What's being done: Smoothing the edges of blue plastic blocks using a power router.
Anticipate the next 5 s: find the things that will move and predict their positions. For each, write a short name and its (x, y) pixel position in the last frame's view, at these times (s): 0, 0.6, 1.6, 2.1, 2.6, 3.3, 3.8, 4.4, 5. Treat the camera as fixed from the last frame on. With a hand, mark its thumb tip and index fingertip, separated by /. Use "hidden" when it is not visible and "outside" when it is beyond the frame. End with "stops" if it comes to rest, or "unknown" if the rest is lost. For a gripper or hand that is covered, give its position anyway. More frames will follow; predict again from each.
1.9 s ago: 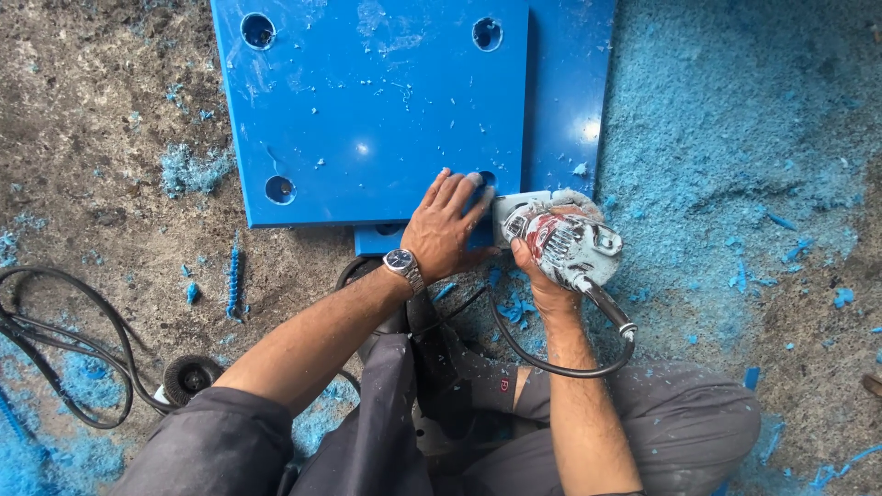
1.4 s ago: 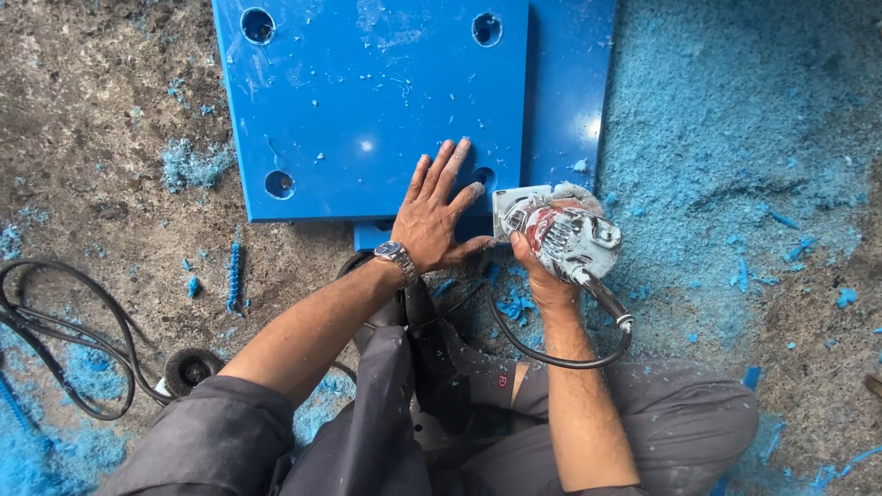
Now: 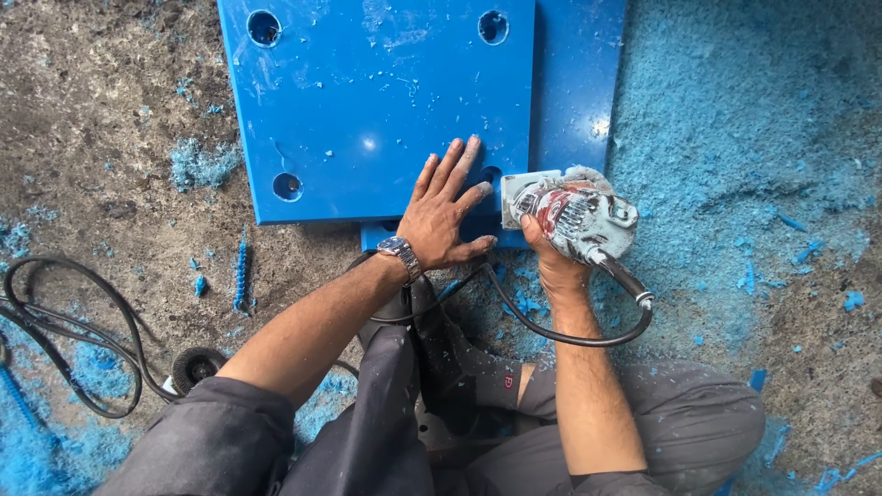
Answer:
corded power router: (573, 216) (574, 206) (576, 185) (576, 173) (577, 162) (580, 146) (582, 137) (582, 122) (584, 111)
right hand: (525, 223)/(569, 190) (525, 215)/(569, 182) (526, 195)/(572, 162) (527, 183)/(573, 150) (527, 174)/(566, 144) (530, 161)/(573, 128) (531, 150)/(575, 119) (531, 138)/(573, 110) (531, 129)/(575, 97)

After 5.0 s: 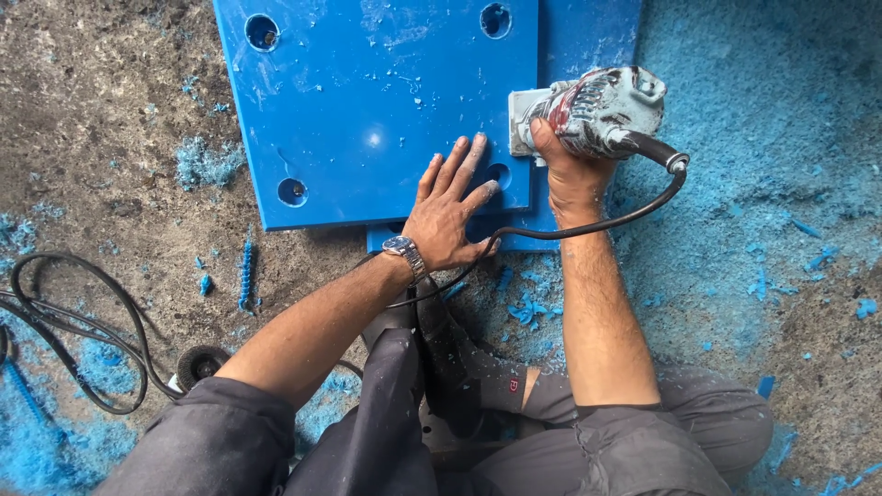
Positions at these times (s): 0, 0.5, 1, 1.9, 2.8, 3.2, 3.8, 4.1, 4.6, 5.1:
corded power router: (590, 113) (590, 99) (593, 91) (598, 72) (606, 47) (607, 39) (596, 169) (588, 176) (575, 168) (572, 165)
blue plastic block with four holes: (383, 103) (382, 103) (383, 107) (386, 111) (388, 111) (388, 111) (398, 167) (391, 169) (387, 172) (394, 180)
left hand: (496, 242)/(494, 189) (501, 245)/(494, 188) (498, 248)/(496, 189) (498, 250)/(498, 192) (508, 250)/(500, 191) (504, 248)/(500, 190) (483, 295)/(493, 252) (463, 193)/(468, 80) (456, 183)/(487, 62) (456, 186)/(487, 70)
right hand: (537, 130)/(580, 99) (536, 119)/(580, 86) (537, 111)/(587, 77) (540, 95)/(586, 61) (543, 77)/(602, 37) (546, 67)/(605, 29) (547, 172)/(593, 141) (540, 183)/(584, 155) (532, 175)/(581, 138) (530, 173)/(555, 147)

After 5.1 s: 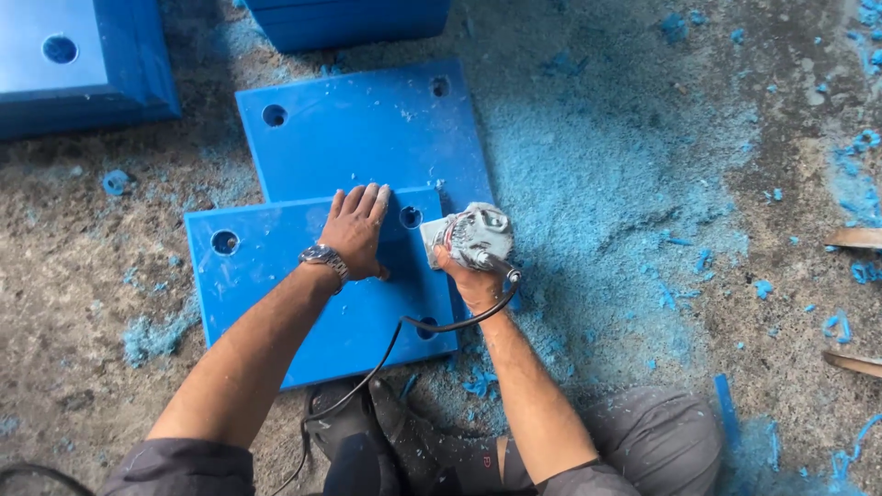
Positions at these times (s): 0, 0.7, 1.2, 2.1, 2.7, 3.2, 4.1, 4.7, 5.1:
corded power router: (470, 238) (487, 224) (491, 213) (488, 199) (487, 186) (485, 177) (484, 158) (489, 224) (485, 181)
right hand: (439, 253)/(453, 228) (449, 238)/(479, 203) (454, 228)/(485, 198) (449, 214)/(484, 181) (447, 204)/(479, 174) (446, 195)/(482, 165) (443, 178)/(481, 146) (451, 236)/(485, 202) (446, 198)/(477, 168)

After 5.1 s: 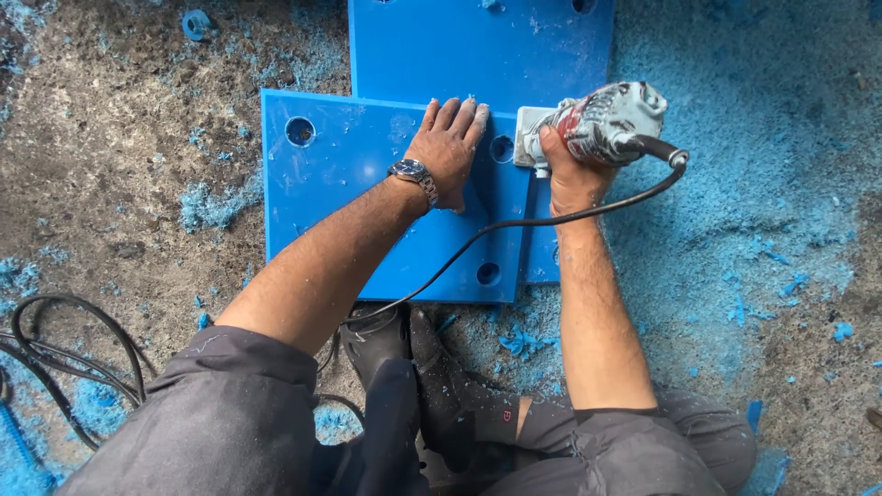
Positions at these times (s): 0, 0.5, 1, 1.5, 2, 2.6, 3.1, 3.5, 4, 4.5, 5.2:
corded power router: (595, 125) (619, 166) (627, 265) (610, 275) (599, 290) (597, 299) (559, 320) (558, 339) (633, 357) (616, 364) (641, 438)
blue plastic block with four holes: (395, 201) (395, 203) (374, 199) (243, 150) (173, 108) (148, 114) (143, 120) stops
left hand: (454, 213)/(483, 108) (472, 239)/(503, 188) (476, 298)/(510, 241) (362, 245)/(388, 185) (264, 215)/(256, 162) (285, 226)/(269, 191) (552, 312)/(537, 273) (526, 320)/(523, 301) (374, 336)/(354, 327) (330, 393)/(318, 393) (443, 343)/(433, 322)
right hand: (544, 135)/(589, 107) (573, 164)/(635, 137) (592, 257)/(654, 227) (581, 263)/(636, 236) (568, 275)/(621, 247) (549, 294)/(598, 265) (523, 302)/(557, 274) (539, 340)/(562, 301) (622, 380)/(626, 333) (627, 392)/(617, 341) outside

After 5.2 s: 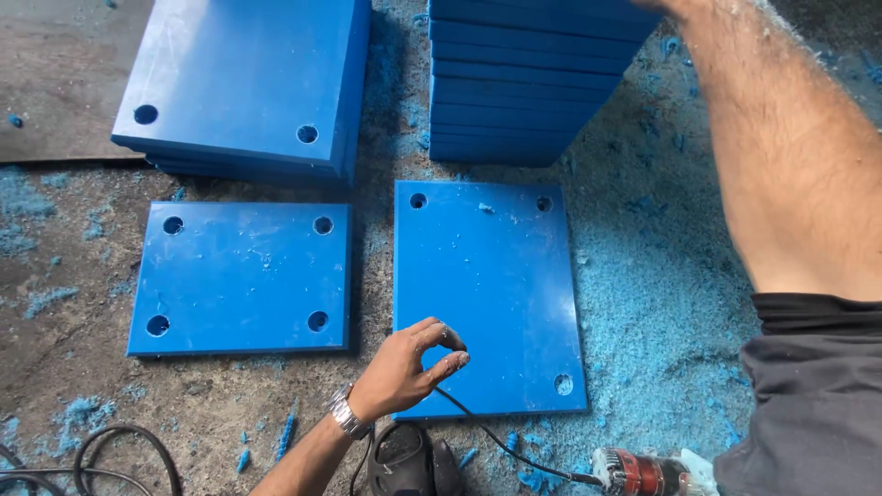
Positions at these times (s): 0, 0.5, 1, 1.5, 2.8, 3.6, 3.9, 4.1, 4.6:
corded power router: (650, 474) (650, 474) (650, 474) (650, 474) (624, 421) (625, 386) stops
blue plastic block with four holes: hidden (568, 3) (528, 257) (480, 293) (475, 268) (463, 267) stops
left hand: (466, 360)/(457, 353) (436, 270)/(455, 270) (436, 218)/(433, 194) (419, 271)/(417, 269) (442, 387)/(439, 355) (445, 372)/(429, 354) (445, 374)/(428, 357) (444, 375)/(428, 357) (436, 375)/(422, 354)
right hand: (598, 48)/(618, 13) (638, 70)/(633, 10) (622, 383)/(584, 354) (559, 384)/(515, 351) (616, 454)/(618, 408) (510, 334)/(516, 337) (516, 340)/(522, 342) (571, 329)/(578, 337) (622, 450)/(614, 402)

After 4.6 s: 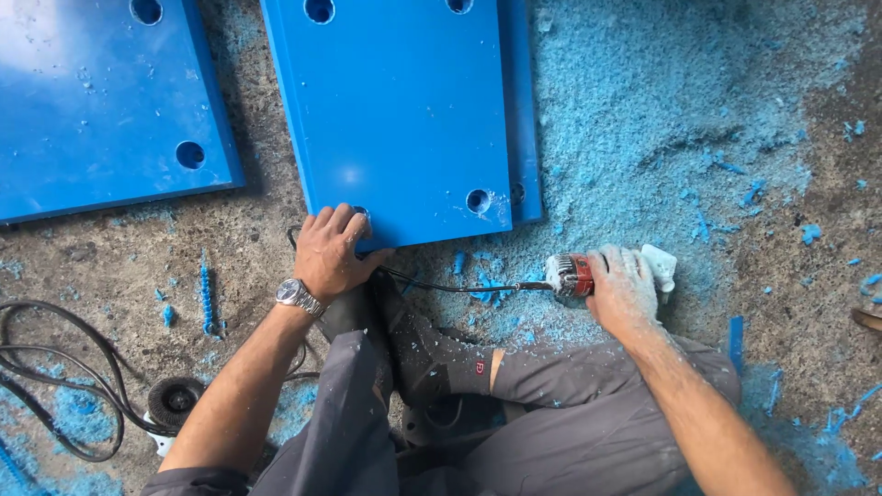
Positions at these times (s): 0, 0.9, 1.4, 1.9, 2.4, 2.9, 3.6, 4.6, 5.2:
corded power router: (604, 274) (591, 281) (573, 288) (571, 289) (560, 288) (580, 253) (563, 239) stops
left hand: (385, 254)/(363, 235) (530, 351)/(539, 273) (533, 349)/(540, 291) (527, 347)/(544, 283) (531, 345)/(550, 261) (484, 249)/(490, 210) (506, 273)/(507, 209) stops
right hand: (591, 302)/(590, 257) (538, 279)/(568, 246) (526, 282)/(547, 260) (530, 283)/(548, 264) (567, 269)/(544, 257) (535, 259)/(583, 225) (520, 256)/(561, 230) stops

